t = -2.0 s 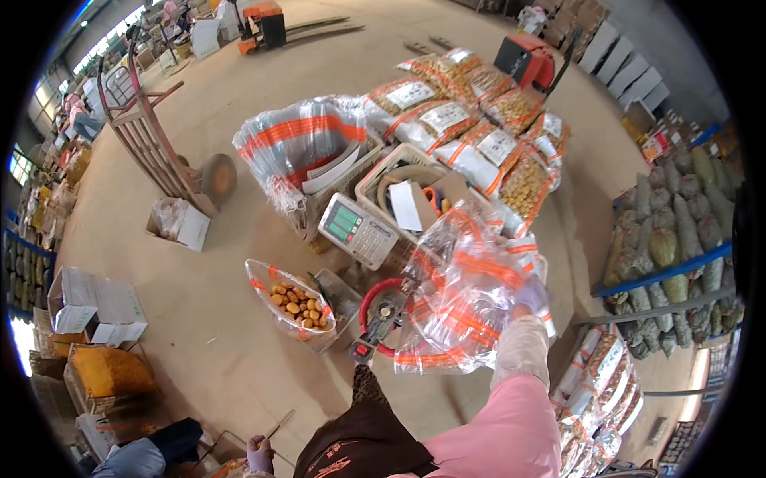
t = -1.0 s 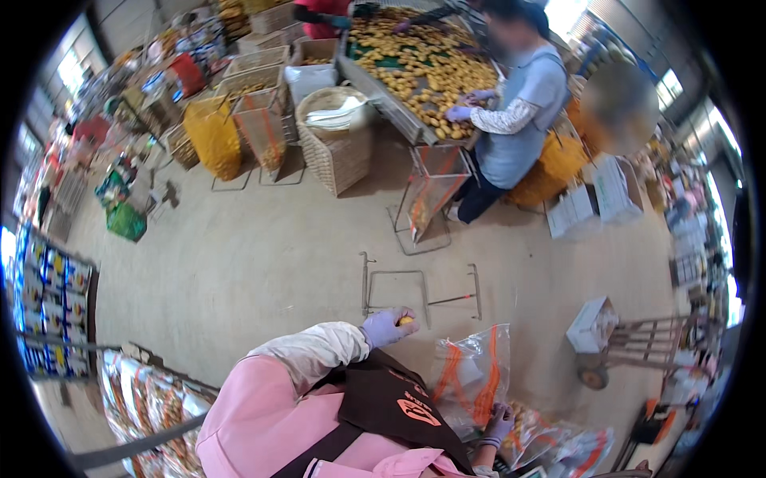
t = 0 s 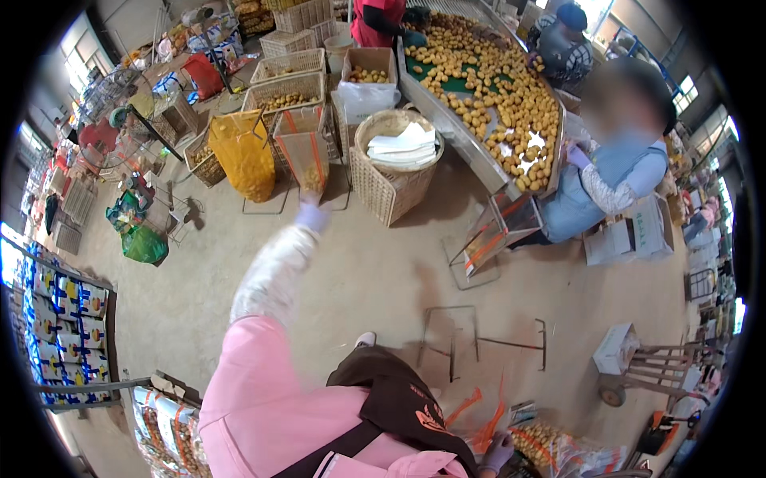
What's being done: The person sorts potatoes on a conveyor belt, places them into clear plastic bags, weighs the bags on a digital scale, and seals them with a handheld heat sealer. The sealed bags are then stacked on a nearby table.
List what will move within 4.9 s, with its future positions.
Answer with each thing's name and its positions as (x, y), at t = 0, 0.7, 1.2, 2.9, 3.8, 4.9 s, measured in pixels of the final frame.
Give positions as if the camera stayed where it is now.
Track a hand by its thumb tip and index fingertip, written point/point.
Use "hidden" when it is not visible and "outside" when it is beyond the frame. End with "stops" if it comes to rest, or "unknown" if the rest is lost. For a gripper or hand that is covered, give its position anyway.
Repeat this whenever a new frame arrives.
empty clear bag with orange stripes: (475, 418) (555, 398) (545, 385) (527, 352) (544, 338) (501, 340)
left hand: (331, 204)/(315, 191) (498, 346)/(519, 321) (504, 389)/(504, 379) (509, 314)/(509, 315) (532, 309)/(525, 300) (462, 316)/(453, 311)
right hand: (503, 432)/(497, 436) (517, 451)/(522, 445) (505, 389)/(496, 384) (488, 392)/(489, 388) (523, 373)/(517, 374) (473, 366)/(457, 365)

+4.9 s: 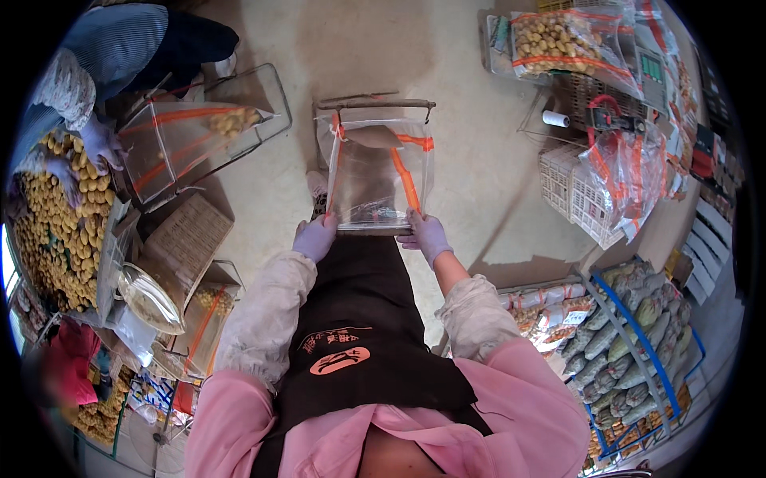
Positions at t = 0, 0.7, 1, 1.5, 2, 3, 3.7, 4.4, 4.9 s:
empty clear bag with orange stripes: (377, 173) (379, 166) (380, 169) (351, 177) (312, 34) outside outside stops
metal wire bag stand: (373, 167) (375, 166) (372, 165) (335, 164) (308, 19) outside stops
handful of yellow potatoes: hidden hidden hidden hidden hidden hidden hidden (114, 161) (139, 182)
left hand: (335, 221)/(329, 220) (337, 205)/(343, 210) (327, 217)/(330, 218) (256, 297)/(261, 297) (248, 283)/(257, 280) (129, 215)/(114, 217) (116, 181)/(110, 177) (117, 158)/(115, 155) (139, 176)/(132, 148)
right hand: (413, 207)/(407, 220) (414, 201)/(408, 214) (448, 125)/(467, 107) (362, 135)/(373, 125) outside outside (439, 223)/(443, 218) (412, 218)/(422, 209) (155, 152)/(158, 139)

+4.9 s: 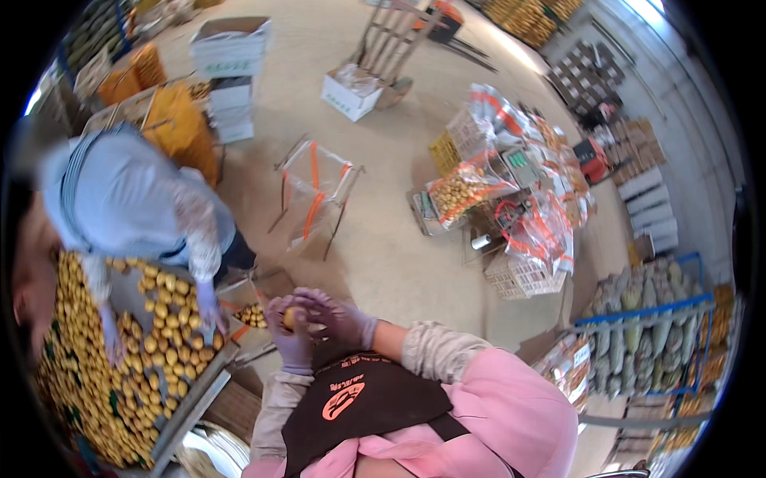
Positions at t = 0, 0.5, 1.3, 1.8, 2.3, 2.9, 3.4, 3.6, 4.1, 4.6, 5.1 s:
handful of yellow potatoes: (293, 318) (376, 266) hidden hidden hidden hidden hidden hidden hidden hidden hidden
handful of yellow potatoes: hidden hidden hidden hidden hidden hidden (188, 324) (188, 322) (187, 325) (250, 311) (417, 251)
left hand: (298, 312)/(283, 297) (374, 262)/(361, 248) (364, 280)/(358, 279) (225, 342)/(221, 340) (206, 356)/(190, 352) (205, 338)/(171, 341) (200, 319)/(182, 320) (199, 315)/(179, 316) (204, 321)/(191, 318) (224, 305)/(243, 294) (422, 256)/(409, 231)
right hand: (320, 295)/(303, 294) (379, 246)/(370, 248) (444, 210)/(445, 213) (426, 292)/(423, 297) (414, 323)/(415, 328) (425, 313)/(422, 315) (437, 328)/(436, 330) (434, 328)/(432, 329) (428, 324)/(426, 326) (376, 292)/(368, 291) (420, 239)/(409, 234)

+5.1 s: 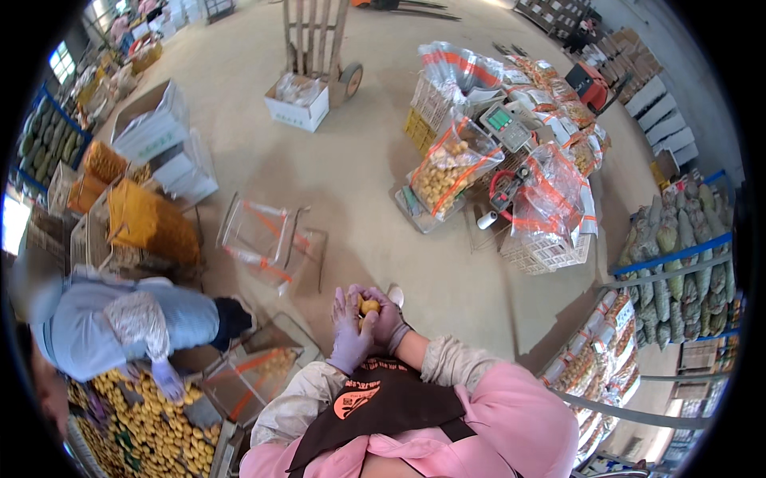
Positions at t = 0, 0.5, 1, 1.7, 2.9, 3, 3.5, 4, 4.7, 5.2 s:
white paper label: hidden hidden (521, 130) (521, 130) (452, 156) (456, 164) (457, 152) (454, 155) (465, 154) (465, 154)
handful of yellow potatoes: (367, 307) (474, 152) hidden hidden hidden hidden hidden hidden hidden hidden
left hand: (371, 315)/(350, 289) (368, 239)/(367, 239) (385, 155)/(385, 164) (420, 136)/(415, 137) (430, 131)/(428, 137) (434, 132)/(431, 139) (433, 133)/(430, 139) (434, 132)/(432, 138) (423, 128)/(419, 132) (424, 123)/(423, 125)
right hand: (372, 287)/(356, 286) (493, 151)/(481, 143) (470, 186)/(465, 189) (482, 183)/(480, 188) (475, 167)/(474, 170) (477, 179)/(478, 178) (478, 178)/(480, 167) (468, 176)/(459, 169) (488, 174)/(496, 174) (506, 198)/(511, 200)

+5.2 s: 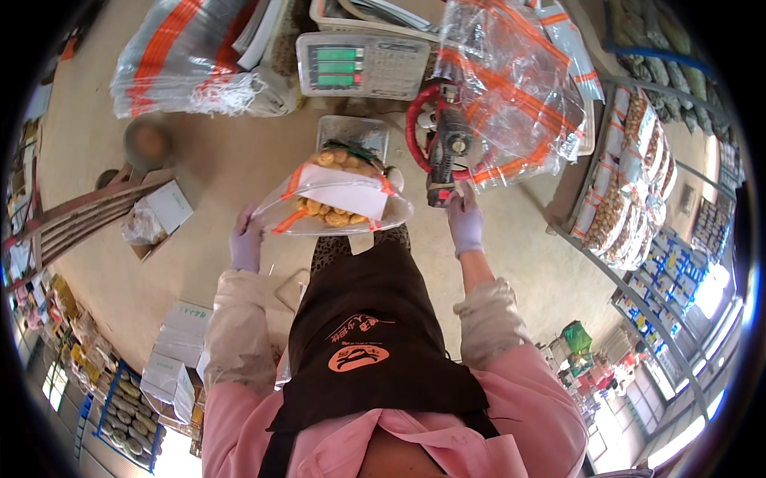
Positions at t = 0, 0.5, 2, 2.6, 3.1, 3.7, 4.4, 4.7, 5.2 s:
clear bag filled with potatoes: (337, 194) (348, 191) (334, 187) (327, 187) (305, 182) (320, 176) (258, 191) (270, 195) (307, 218)
red and black handheld bag sealer: (448, 143) (452, 149) (425, 205) (389, 198) (343, 203) (283, 213) (273, 219) (285, 207) (297, 202)
white paper label: (343, 191) (343, 191) (338, 182) (337, 191) (306, 187) hidden hidden hidden hidden
left hand: (258, 217)/(259, 206) (314, 224)/(296, 196) (365, 215)/(369, 189) (282, 221)/(288, 206) (281, 220)/(283, 214) (260, 236)/(261, 229) (285, 202)/(302, 202) (297, 216)/(316, 215) (316, 206)/(337, 206)
right hand: (448, 195)/(457, 178) (437, 148)/(442, 140) (411, 224)/(413, 223) (380, 217)/(379, 220) (340, 227)/(341, 224) (292, 234)/(291, 235) (307, 227)/(303, 225) (321, 215)/(316, 215) (333, 201)/(329, 208)

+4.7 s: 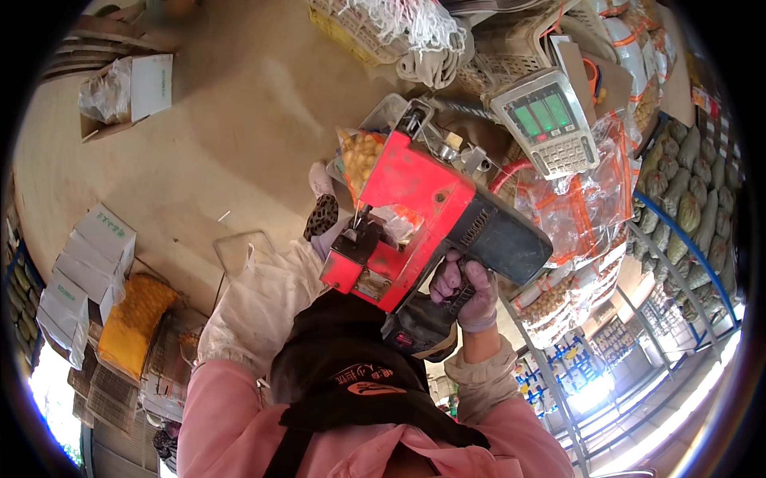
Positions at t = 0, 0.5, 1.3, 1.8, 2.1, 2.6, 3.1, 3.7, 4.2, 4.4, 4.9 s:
clear bag filled with potatoes: (365, 173) (400, 231) (415, 199) (419, 200) (415, 199) (393, 202) (399, 293) (483, 364) (550, 345) (587, 337) (644, 336)
red and black handheld bag sealer: (431, 227) (448, 230) (547, 265) (508, 211) (508, 213) (511, 226) (511, 226) (511, 226) hidden hidden hidden
white paper label: hidden hidden (406, 205) (417, 206) (413, 203) (384, 208) (377, 303) (476, 364) (569, 355) (596, 350) (644, 336)
left hand: (385, 218)/(404, 227) (415, 221)/(429, 229) (337, 193)/(351, 192) (336, 199)/(356, 205) (334, 185)/(348, 196) (328, 196)/(328, 211) (364, 284)/(361, 298) (489, 348)/(487, 345) (564, 331)/(560, 331) (601, 326)/(598, 325) (662, 322)/(659, 321)
right hand: (476, 266)/(452, 253) (487, 254)/(458, 248) (547, 274)/(538, 270) (495, 198)/(495, 196) (504, 222)/(502, 221) (408, 235)/(410, 222) (400, 313)/(387, 307) (465, 384)/(461, 380) (519, 374)/(521, 372) (564, 362)/(562, 361) (622, 357)/(623, 352)

